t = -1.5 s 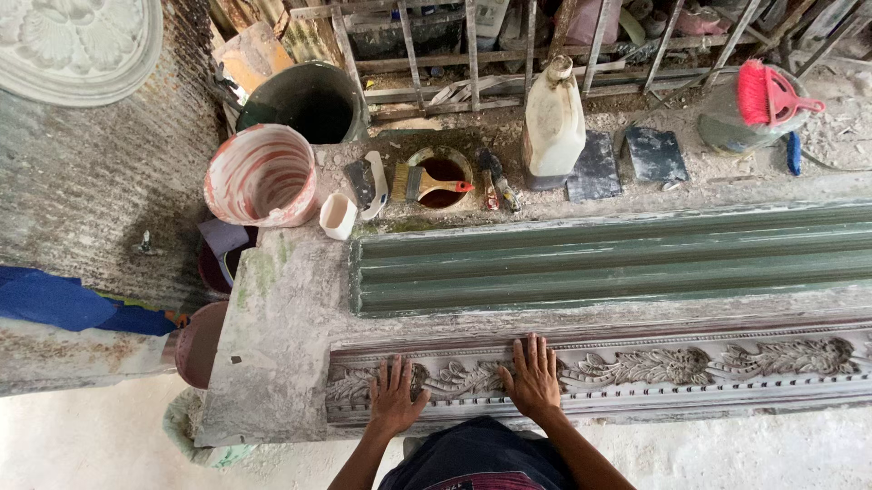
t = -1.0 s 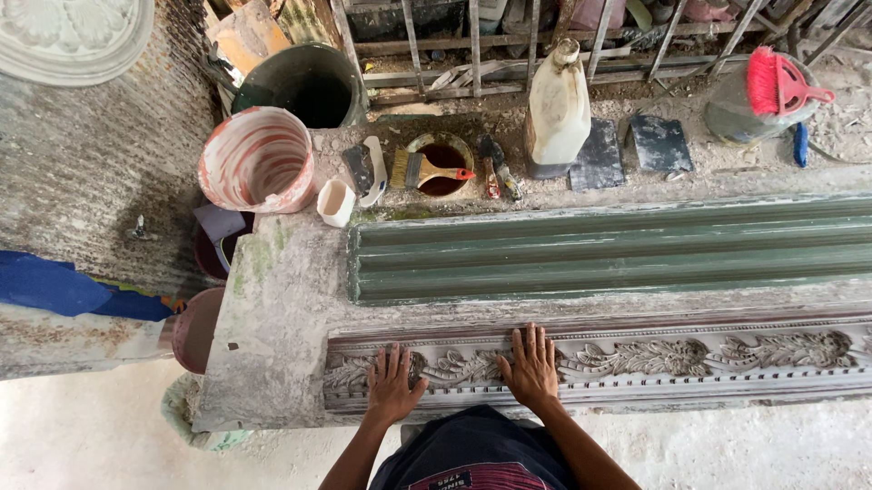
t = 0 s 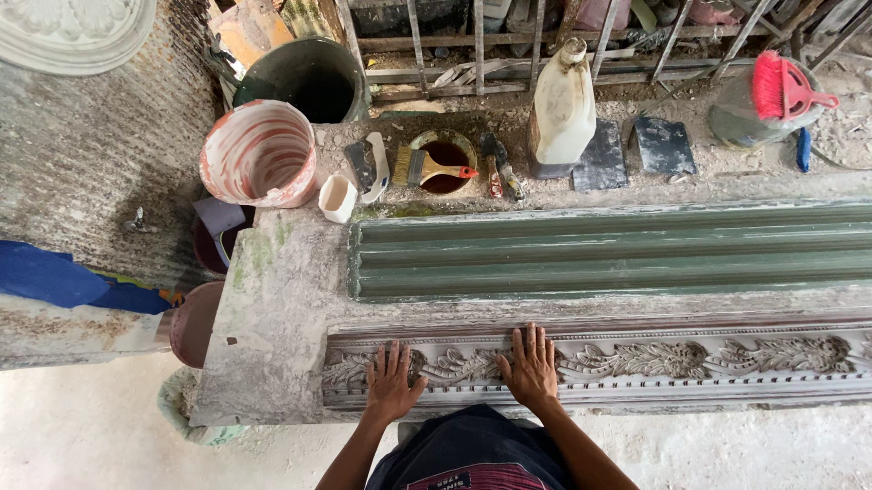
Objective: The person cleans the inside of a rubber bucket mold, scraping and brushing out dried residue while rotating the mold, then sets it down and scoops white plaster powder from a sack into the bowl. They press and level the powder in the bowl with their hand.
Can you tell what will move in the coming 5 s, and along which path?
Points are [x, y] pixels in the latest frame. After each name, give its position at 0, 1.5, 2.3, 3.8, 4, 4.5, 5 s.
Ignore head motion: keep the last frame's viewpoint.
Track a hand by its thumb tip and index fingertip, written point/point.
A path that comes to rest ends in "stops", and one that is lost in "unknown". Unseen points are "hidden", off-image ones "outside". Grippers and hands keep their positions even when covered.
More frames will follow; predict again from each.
orange rubber bucket: [259, 154] [259, 154] [261, 155] outside outside outside outside
left hand: [431, 375]/[409, 342] [427, 374]/[404, 341] [267, 203]/[263, 225] outside/[135, 484] outside outside outside
right hand: [495, 355]/[517, 325] [495, 356]/[514, 328] [480, 353]/[515, 329] outside/[341, 483] outside outside outside

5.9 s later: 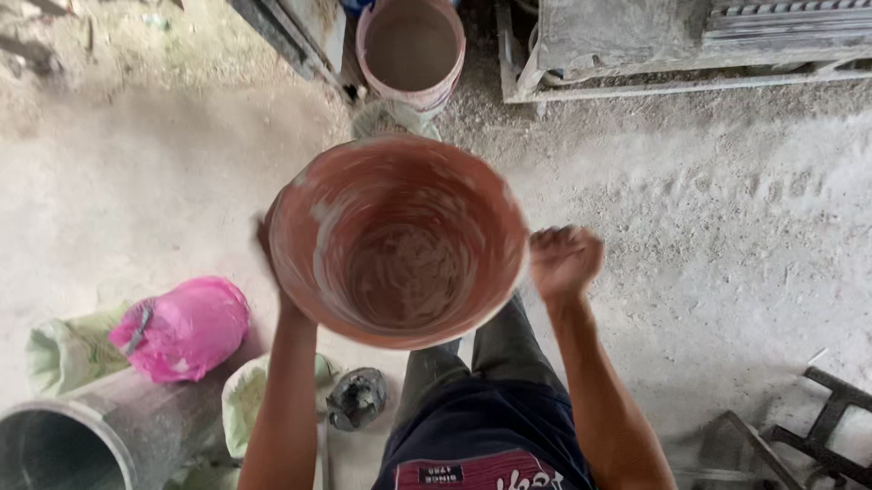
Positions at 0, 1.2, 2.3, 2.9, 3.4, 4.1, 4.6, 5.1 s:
orange rubber bucket: [398, 241] [416, 205] [369, 121] [493, 51] [523, 8] outside outside outside
left hand: [261, 243]/[274, 199] [364, 175]/[372, 203] [391, 125]/[388, 128] [458, 175]/[453, 136] [436, 79]/[356, 20] [359, 30]/[332, 2] [514, 1]/[516, 5] [554, 5]/[526, 12]
right hand: [579, 234]/[558, 220] [474, 188]/[461, 216] [491, 40]/outside [537, 118]/[581, 76] [567, 88]/[593, 45] outside outside outside

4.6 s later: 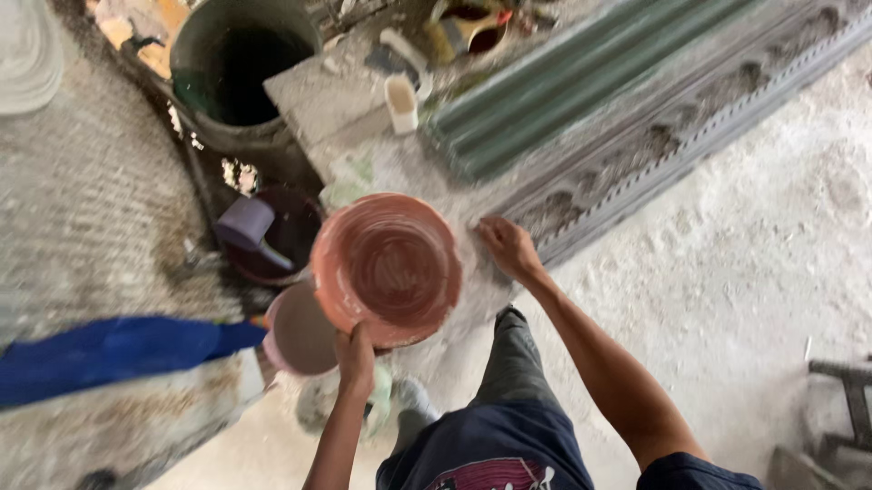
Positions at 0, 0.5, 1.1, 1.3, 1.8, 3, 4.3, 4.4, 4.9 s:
orange rubber bucket: [387, 269] [373, 257] [377, 266] [388, 252] [413, 224] [420, 230] [414, 244] [428, 245] [443, 256]
small scraper with pale handle: hidden [517, 6] [535, 7] [533, 62] [413, 237] [406, 236] [439, 274] [457, 275] [441, 259]
left hand: [364, 323]/[368, 316] [398, 297]/[382, 299] [385, 310]/[383, 310] [391, 294]/[392, 295] [380, 266]/[343, 266] [397, 280]/[380, 277] [386, 290]/[363, 287] [387, 289]/[366, 290] [389, 280]/[365, 278]
right hand: [482, 225]/[482, 220] [535, 51]/[543, 45] [538, 41]/[551, 32] [533, 92]/[535, 104] [435, 246]/[420, 220] [391, 252]/[401, 237] [422, 276]/[427, 273] [430, 284]/[436, 281] [432, 276]/[437, 274]

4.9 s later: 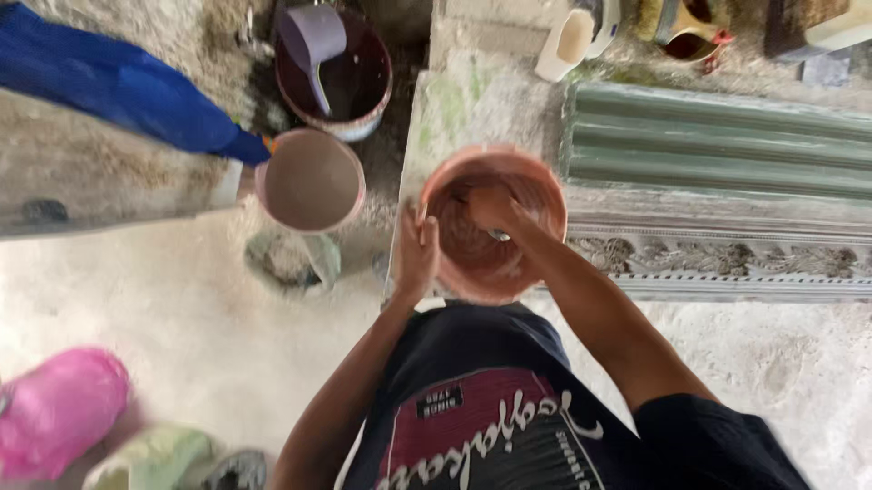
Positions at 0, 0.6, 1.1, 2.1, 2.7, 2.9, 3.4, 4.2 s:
small scraper with pale handle: [481, 218] [472, 232] [486, 267] [489, 238] [495, 261] [489, 218] [477, 225] [458, 237]
left hand: [430, 208]/[407, 187] [427, 200]/[418, 182] [426, 203]/[422, 189] [430, 209]/[407, 191] [427, 208]/[422, 201] [437, 224]/[414, 203] [428, 217]/[418, 196] [436, 212]/[436, 194]
right hand: [459, 225]/[463, 225] [456, 231]/[456, 228] [455, 239]/[453, 236] [467, 241]/[457, 232] [482, 243]/[471, 233] [483, 237]/[472, 223] [473, 242]/[463, 224] [464, 253]/[460, 229]

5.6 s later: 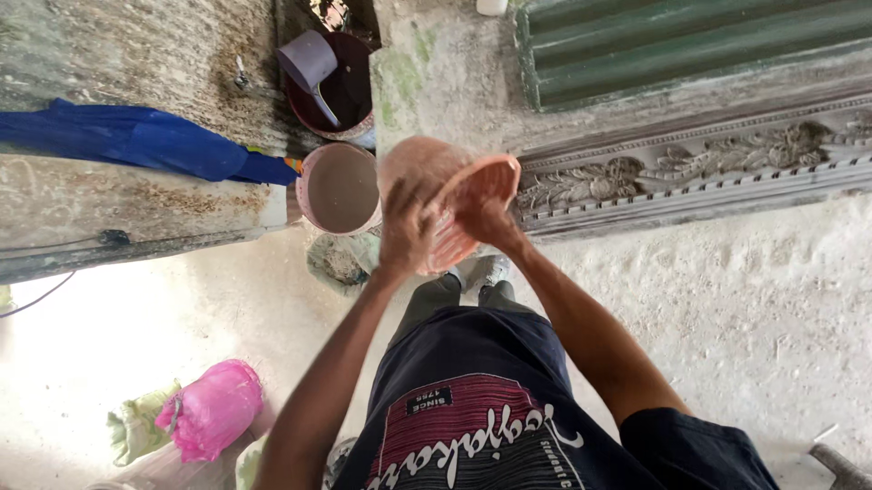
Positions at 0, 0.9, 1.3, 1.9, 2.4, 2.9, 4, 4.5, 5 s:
orange rubber bucket: [447, 199] [431, 207] [433, 208] [434, 204] [430, 205] [435, 204] stops
small scraper with pale handle: hidden hidden hidden hidden hidden [460, 217] [483, 234] [434, 259] [480, 216]
left hand: [434, 208]/[439, 180] [413, 246]/[403, 208] [409, 244]/[397, 208] [408, 241]/[389, 198] [409, 243]/[387, 201] [409, 244]/[383, 203] [407, 246]/[371, 205] stops
right hand: [449, 205]/[447, 194] [453, 225]/[469, 194] [471, 219]/[473, 195] [415, 250]/[413, 235] [446, 220]/[456, 198] [456, 241]/[462, 207] [471, 258]/[483, 240] [447, 265]/[447, 246] [470, 252]/[480, 230]

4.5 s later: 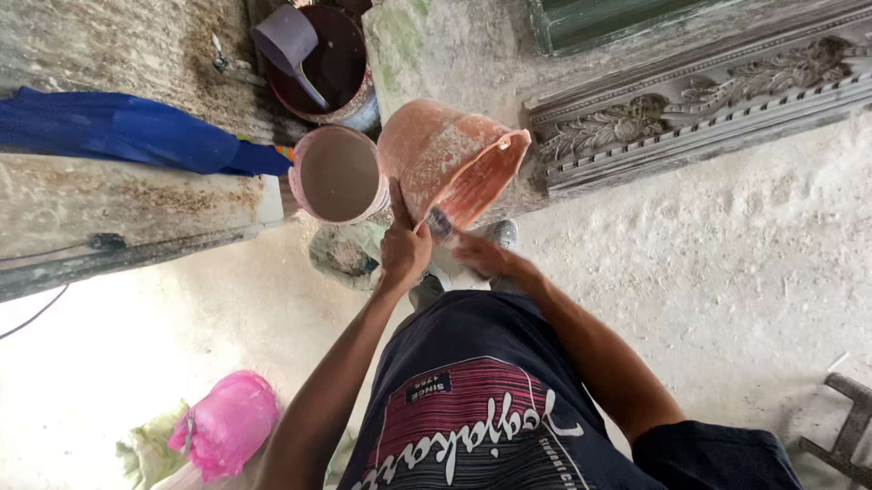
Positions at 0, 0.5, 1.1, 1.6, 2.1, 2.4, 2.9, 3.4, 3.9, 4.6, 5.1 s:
orange rubber bucket: [451, 163] [450, 166] [448, 164] [449, 164] [438, 157] [428, 172] [428, 166] [427, 167] [429, 169] [431, 162] [439, 151]
small scraper with pale handle: [450, 233] [490, 183] [449, 231] [463, 223] [458, 202] [459, 207] [440, 232] [440, 228] [474, 184] [467, 156] hidden
left hand: [423, 219]/[384, 181] [421, 221]/[382, 188] [416, 226]/[380, 199] [421, 220]/[383, 198] [429, 216]/[397, 196] [414, 219]/[379, 205] [413, 221]/[378, 207] [414, 220]/[381, 205] [417, 217]/[380, 201] [423, 220]/[370, 193] [407, 203]/[368, 158]
right hand: [464, 236]/[460, 218] [484, 222]/[491, 198] [464, 238]/[460, 218] [468, 236]/[469, 214] [455, 230]/[456, 217] [477, 219]/[455, 214] [455, 242]/[454, 226] [452, 244]/[448, 226] [481, 221]/[477, 193] [460, 184]/[458, 168] [451, 171]/[446, 152]

